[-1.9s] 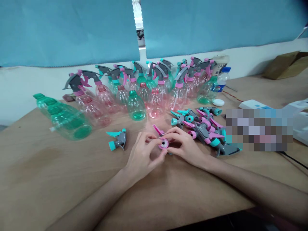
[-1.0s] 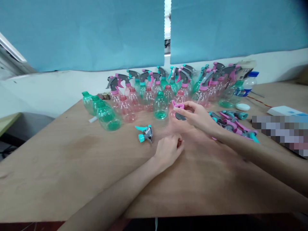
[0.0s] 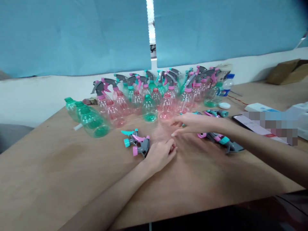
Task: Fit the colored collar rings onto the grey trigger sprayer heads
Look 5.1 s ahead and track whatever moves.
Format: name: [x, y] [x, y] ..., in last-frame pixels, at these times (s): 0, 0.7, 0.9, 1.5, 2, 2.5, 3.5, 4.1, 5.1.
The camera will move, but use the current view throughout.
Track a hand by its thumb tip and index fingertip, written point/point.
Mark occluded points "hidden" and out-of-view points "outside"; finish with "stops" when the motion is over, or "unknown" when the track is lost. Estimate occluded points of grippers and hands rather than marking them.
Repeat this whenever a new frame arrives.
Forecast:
grey sprayer head with pink collar: [206, 135] [205, 133] [204, 133] [180, 138] [180, 136] [183, 138] [185, 140] [185, 139] [183, 135]
small white gasket disc: hidden hidden hidden [180, 139] [181, 136] [183, 139] [183, 140] [183, 139] [177, 130]
left hand: [174, 149]/[173, 150] [178, 143]/[177, 146] [179, 143]/[178, 146] [174, 135]/[175, 134] [180, 142]/[180, 133] [181, 144]/[184, 137] [180, 139]/[181, 140] [182, 140]/[183, 142] [176, 133]/[175, 134]
right hand: [173, 135]/[169, 128] [202, 140]/[198, 131] [201, 139]/[199, 133] [180, 143]/[177, 136] [183, 141]/[181, 136] [185, 143]/[185, 138] [183, 145]/[180, 139] [183, 145]/[181, 136] [183, 140]/[182, 135]

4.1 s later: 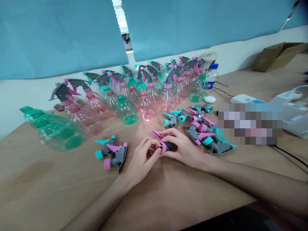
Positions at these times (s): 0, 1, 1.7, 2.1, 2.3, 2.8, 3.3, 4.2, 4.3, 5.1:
small white gasket disc: [161, 148] [153, 139] [158, 147] [159, 147] [160, 149] [161, 147] [163, 146] [164, 147] [165, 147] hidden
left hand: [160, 149]/[161, 151] [151, 143]/[151, 143] [153, 147]/[160, 146] [154, 147]/[158, 148] [159, 149]/[161, 150] [158, 150]/[161, 149] [162, 154]/[166, 151] [163, 155]/[167, 153] [163, 155]/[168, 153] [165, 157]/[169, 153]

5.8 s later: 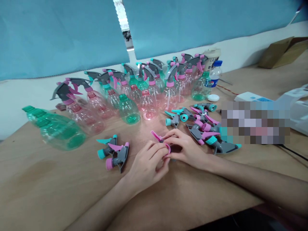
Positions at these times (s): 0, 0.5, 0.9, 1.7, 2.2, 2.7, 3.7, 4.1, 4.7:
grey sprayer head with pink collar: [166, 146] [166, 145] [166, 146] [166, 137] [138, 125] [128, 144] [125, 141] stops
grey sprayer head with teal collar: [172, 119] [172, 119] [172, 119] [172, 119] [172, 119] [172, 119] [164, 128] [164, 145] [166, 145]
small white gasket disc: hidden [166, 147] [165, 148] [166, 138] [132, 128] [126, 147] hidden hidden hidden
small white gasket disc: hidden hidden hidden hidden hidden hidden [163, 128] [164, 147] [166, 148]
left hand: [167, 158]/[172, 155] [165, 156]/[165, 150] [165, 154]/[166, 148] [159, 149]/[160, 143] [164, 157]/[165, 155] [161, 154]/[160, 149] [158, 149]/[158, 141] [163, 154]/[164, 147] [163, 153]/[167, 147]
right hand: [164, 155]/[162, 147] [165, 154]/[162, 146] [165, 154]/[162, 146] [165, 145]/[163, 138] [128, 136]/[131, 128] [121, 158]/[117, 144] [162, 135]/[161, 127] [164, 154]/[161, 145] [166, 151]/[161, 144]

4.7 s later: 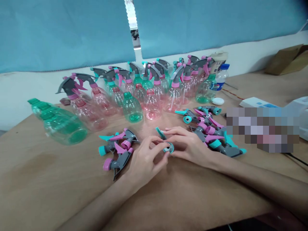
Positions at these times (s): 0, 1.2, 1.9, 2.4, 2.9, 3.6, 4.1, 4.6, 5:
small white gasket disc: [169, 148] [170, 147] [169, 148] [167, 147] [163, 145] [161, 144] [160, 140] [163, 146] [164, 145]
left hand: [166, 154]/[170, 147] [164, 151]/[171, 147] [162, 151]/[168, 151] [163, 152]/[167, 151] [165, 148]/[161, 147] [161, 145]/[163, 145] [158, 142]/[161, 141] [162, 144]/[159, 147] [162, 145]/[160, 147]
right hand: [169, 151]/[164, 144] [170, 152]/[165, 143] [168, 153]/[166, 145] [169, 150]/[167, 141] [170, 147]/[168, 139] [170, 148]/[168, 140] [168, 150]/[167, 140] [169, 150]/[165, 138] [168, 151]/[163, 138]

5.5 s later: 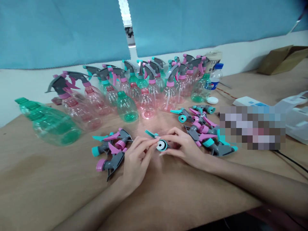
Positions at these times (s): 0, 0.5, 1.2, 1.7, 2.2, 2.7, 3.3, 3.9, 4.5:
left hand: [154, 146]/[160, 144] [160, 153]/[164, 152] [162, 154]/[165, 151] [162, 156]/[165, 151] [162, 155]/[166, 150] [164, 157]/[167, 150] [164, 159]/[166, 151] [165, 159]/[165, 151] [163, 154]/[165, 144]
right hand: [162, 154]/[157, 140] [163, 153]/[156, 140] [163, 151]/[157, 140] [163, 151]/[157, 140] [164, 150]/[158, 139] [165, 151]/[158, 138] [164, 154]/[158, 142] [163, 154]/[158, 142] [164, 148]/[158, 139]

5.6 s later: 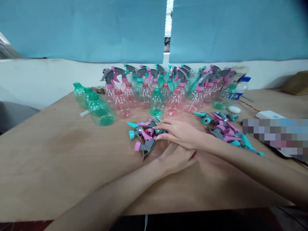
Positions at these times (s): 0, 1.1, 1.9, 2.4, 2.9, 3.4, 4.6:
pile of pink and teal sprayer heads: [224, 129] [224, 129] [231, 128] [226, 124] [213, 126] [214, 131] [212, 127]
left hand: [194, 153]/[192, 152] [188, 145]/[187, 147] [240, 134]/[241, 120] [233, 130]/[226, 121] [215, 133]/[211, 125] [214, 133]/[211, 125] [195, 147]/[193, 134]
right hand: [157, 138]/[152, 131] [194, 131]/[184, 131] [235, 146]/[234, 132] [234, 126]/[236, 112] [212, 120]/[206, 117] [212, 117]/[205, 114] [213, 124]/[208, 124]

